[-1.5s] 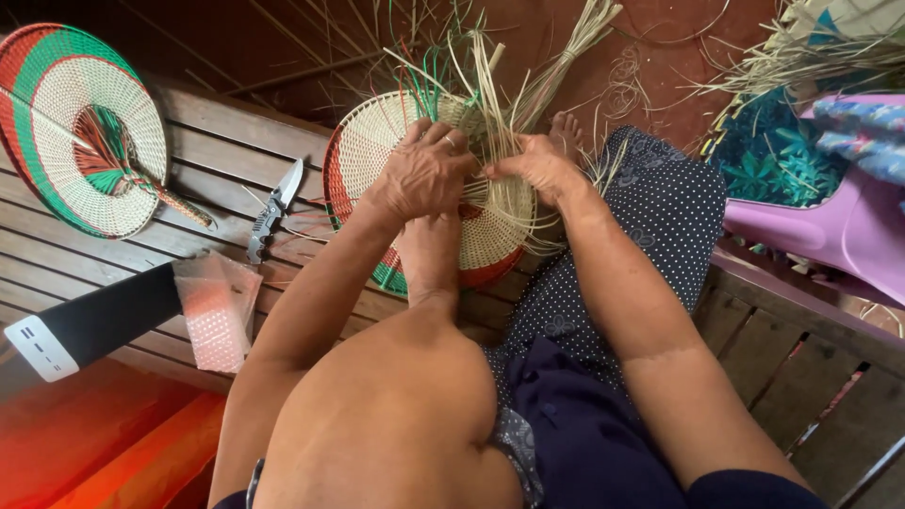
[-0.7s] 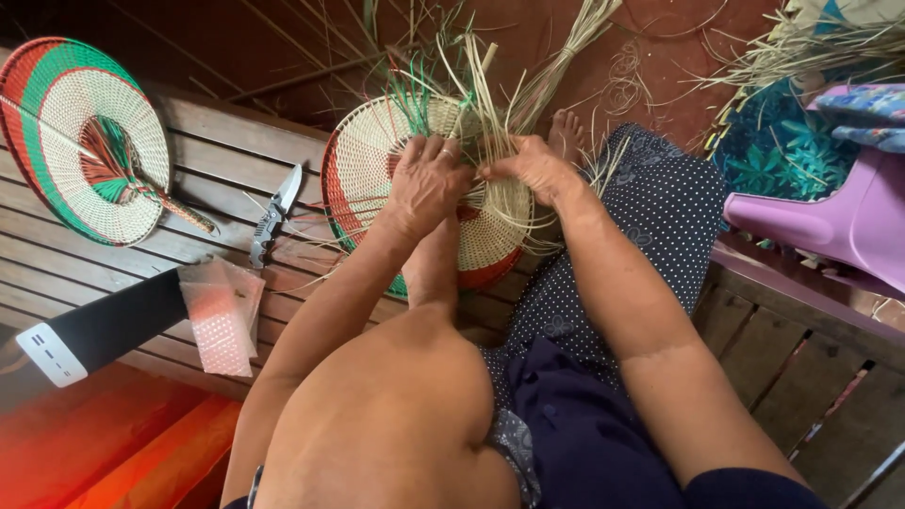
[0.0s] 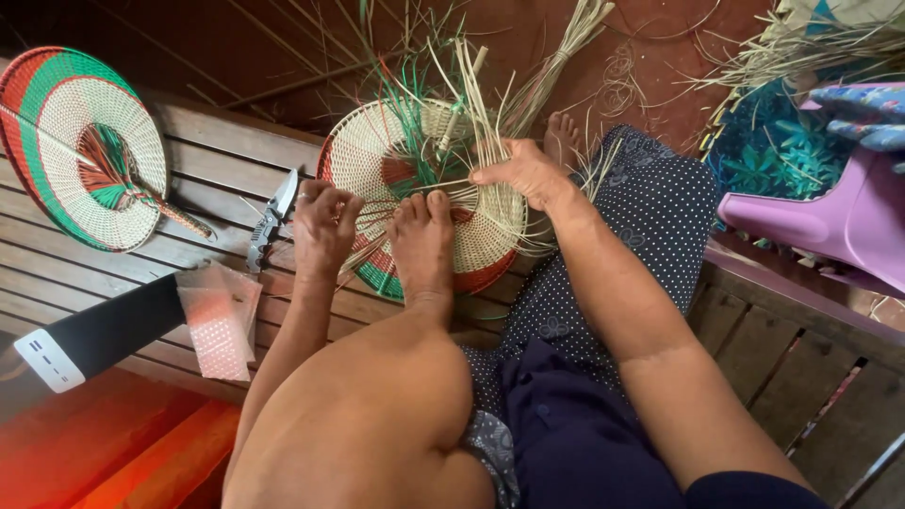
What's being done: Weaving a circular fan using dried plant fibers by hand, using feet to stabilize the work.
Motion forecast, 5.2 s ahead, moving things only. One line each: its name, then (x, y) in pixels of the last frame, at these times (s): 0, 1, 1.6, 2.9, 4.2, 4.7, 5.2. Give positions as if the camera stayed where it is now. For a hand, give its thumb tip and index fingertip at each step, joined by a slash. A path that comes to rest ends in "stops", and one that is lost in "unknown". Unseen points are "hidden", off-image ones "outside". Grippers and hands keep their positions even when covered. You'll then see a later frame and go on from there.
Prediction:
bunch of pale weaving fibers: (485, 127) (483, 131) (473, 148) (479, 96) (465, 119) (470, 120) (472, 105)
left hand: (361, 197)/(354, 203) (378, 226)/(377, 234) (476, 178)/(476, 165) (478, 169)/(472, 165) (473, 182)/(470, 174) (478, 177)/(475, 168) (489, 191)/(483, 172)
right hand: (471, 182)/(473, 147) (481, 171)/(497, 135) (477, 162)/(485, 130) (475, 176)/(474, 144) (488, 187)/(497, 177) (477, 186)/(492, 178) (488, 171)/(506, 172)

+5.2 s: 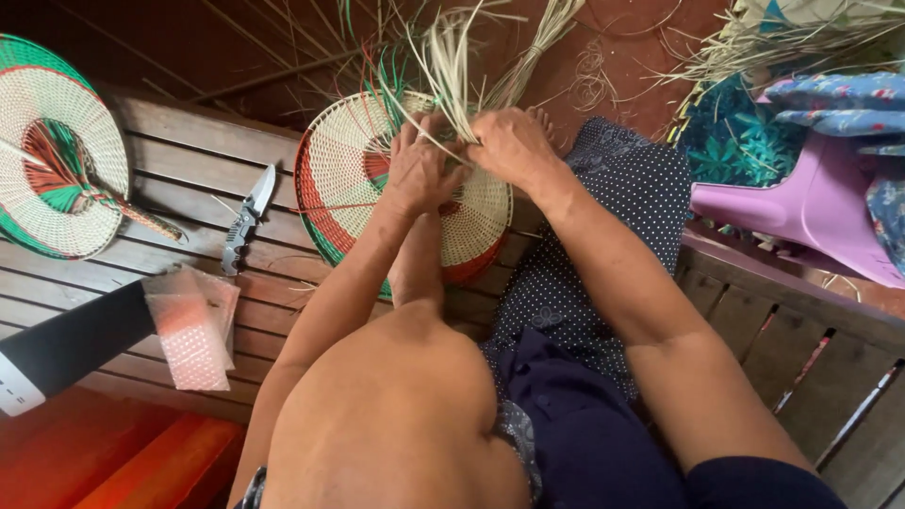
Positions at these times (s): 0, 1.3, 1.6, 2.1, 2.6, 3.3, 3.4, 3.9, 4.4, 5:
bunch of pale weaving fibers: (451, 88) (450, 93) (458, 89) (455, 97) (455, 93) (461, 96) (457, 94) (453, 95) (459, 114) (453, 111)
left hand: (471, 175)/(463, 156) (466, 166)/(460, 158) (473, 156)/(463, 158) (468, 155)/(462, 154) (475, 159)/(463, 153) (481, 153)/(466, 153) (480, 149)/(465, 157) (479, 153)/(472, 154) (480, 149)/(474, 131) (478, 152)/(463, 149)
right hand: (468, 156)/(486, 156) (470, 164)/(482, 158) (474, 156)/(488, 151) (479, 177)/(493, 171) (474, 157)/(490, 149) (485, 156)/(500, 154) (478, 156)/(495, 152) (462, 135)/(489, 142) (495, 135)/(495, 136) (485, 147)/(483, 142)

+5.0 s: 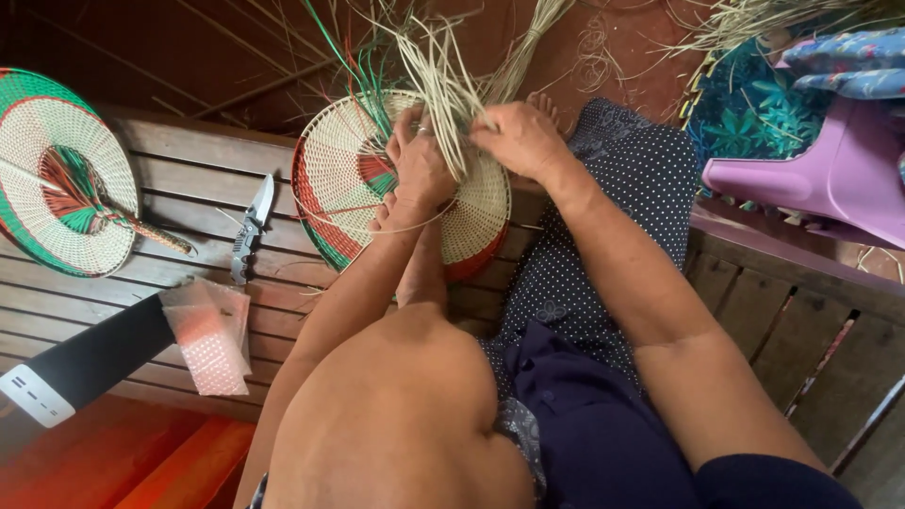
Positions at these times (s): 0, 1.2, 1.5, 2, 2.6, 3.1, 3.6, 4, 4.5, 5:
bunch of pale weaving fibers: (443, 110) (449, 95) (456, 94) (459, 102) (467, 94) (473, 91) (456, 88) (460, 95) (463, 98) (456, 98)
right hand: (476, 144)/(475, 139) (469, 144)/(489, 142) (475, 145)/(487, 147) (477, 151)/(496, 150) (471, 137)/(481, 135) (475, 149)/(480, 139) (476, 135)/(481, 135) (485, 146)/(483, 146) (491, 142)/(487, 142) (486, 141)/(487, 114)

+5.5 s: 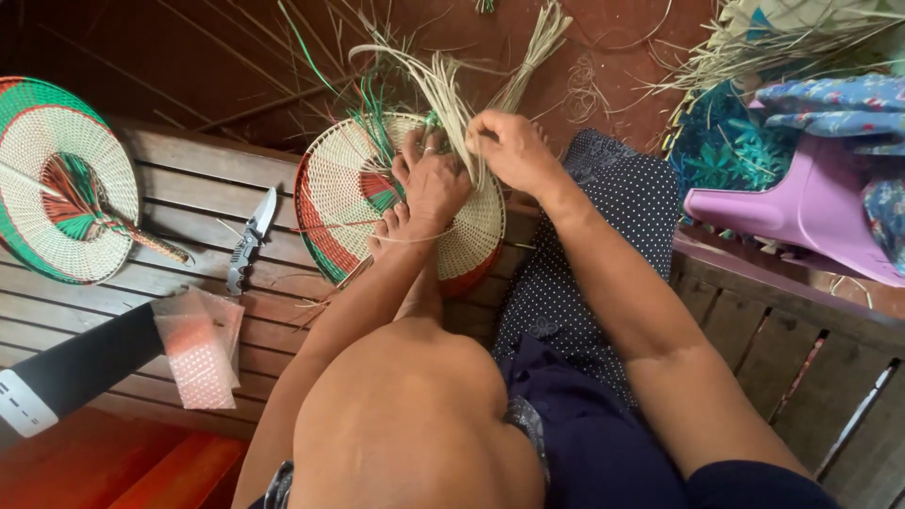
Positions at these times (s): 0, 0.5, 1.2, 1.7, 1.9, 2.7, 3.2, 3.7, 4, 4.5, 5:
bunch of pale weaving fibers: (451, 116) (451, 108) (419, 88) (438, 123) (424, 116) (424, 116) (445, 124) (449, 129) (452, 128) (456, 133) (449, 125)
left hand: (470, 160)/(465, 168) (458, 142)/(457, 141) (464, 69)/(455, 61) (356, 55)/(311, 30) (477, 159)/(470, 108) (513, 253)/(524, 221) (446, 193)/(436, 195) (448, 188)/(447, 186) (432, 184)/(429, 184) (370, 239)/(372, 231) (410, 144)/(414, 137)
right hand: (466, 143)/(465, 141) (482, 192)/(469, 153) (430, 168)/(423, 145) (520, 160)/(533, 138) (500, 173)/(548, 99) outside (485, 176)/(478, 161) (484, 171)/(479, 154) (486, 171)/(480, 157) (484, 176)/(479, 158) (458, 145)/(463, 140)

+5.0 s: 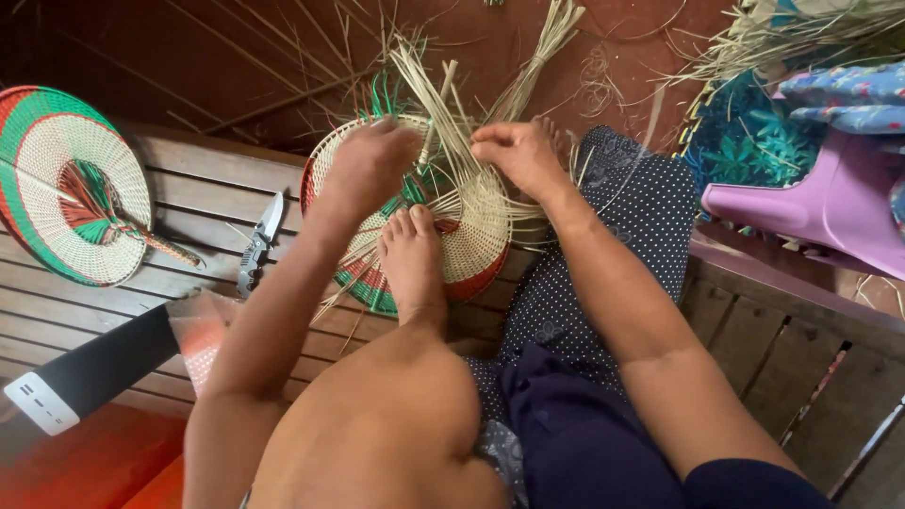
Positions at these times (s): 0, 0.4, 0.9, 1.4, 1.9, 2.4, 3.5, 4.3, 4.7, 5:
bunch of pale weaving fibers: (452, 136) (439, 114) (432, 105) (430, 100) (433, 100) (417, 112) stops
left hand: (415, 151)/(419, 144) (487, 152)/(479, 147) (483, 150)/(478, 147) (488, 150)/(489, 152) (511, 126)/(467, 168) (487, 157)/(463, 166) (505, 133)/(485, 153) (508, 153)/(494, 162) (511, 140)/(497, 157) (508, 127)/(463, 169)
right hand: (464, 152)/(469, 146) (498, 142)/(495, 147) (492, 150)/(491, 153) (502, 156)/(501, 157) (492, 157)/(490, 153) (484, 157)/(477, 156) (496, 141)/(495, 155) (478, 168)/(479, 165) (493, 166)/(486, 165) (489, 152)/(486, 161)

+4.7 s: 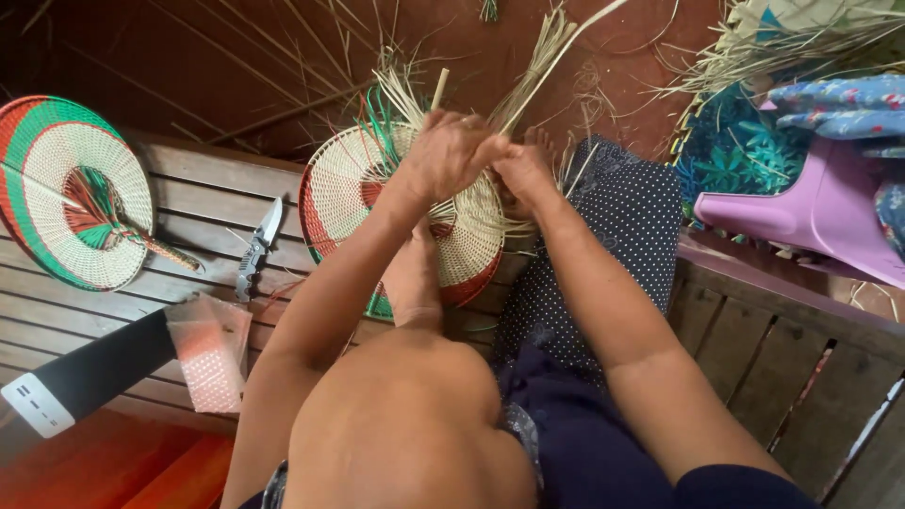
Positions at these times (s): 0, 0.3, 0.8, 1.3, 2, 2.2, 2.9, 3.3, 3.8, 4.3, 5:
bunch of pale weaving fibers: (414, 110) (412, 112) (406, 116) (426, 123) (410, 103) (404, 112) (416, 112) (405, 102) (406, 105) (403, 113) (435, 133)
left hand: (503, 144)/(490, 161) (501, 132)/(457, 174) (472, 168)/(460, 170) (548, 139)/(581, 116) (475, 128)/(466, 143) (478, 158)/(457, 167) (501, 109)/(527, 71) (486, 135)/(466, 161) (487, 141)/(459, 154) (480, 163)/(461, 168) (452, 174)/(437, 161)
right hand: (487, 171)/(481, 170) (483, 157)/(480, 166) (483, 163)/(476, 161) (484, 164)/(478, 163) (479, 162)/(473, 159) (482, 159)/(475, 154) (485, 152)/(489, 168) (487, 144)/(484, 156) (475, 164)/(478, 159) (482, 161)/(480, 160) (470, 189)/(470, 174)

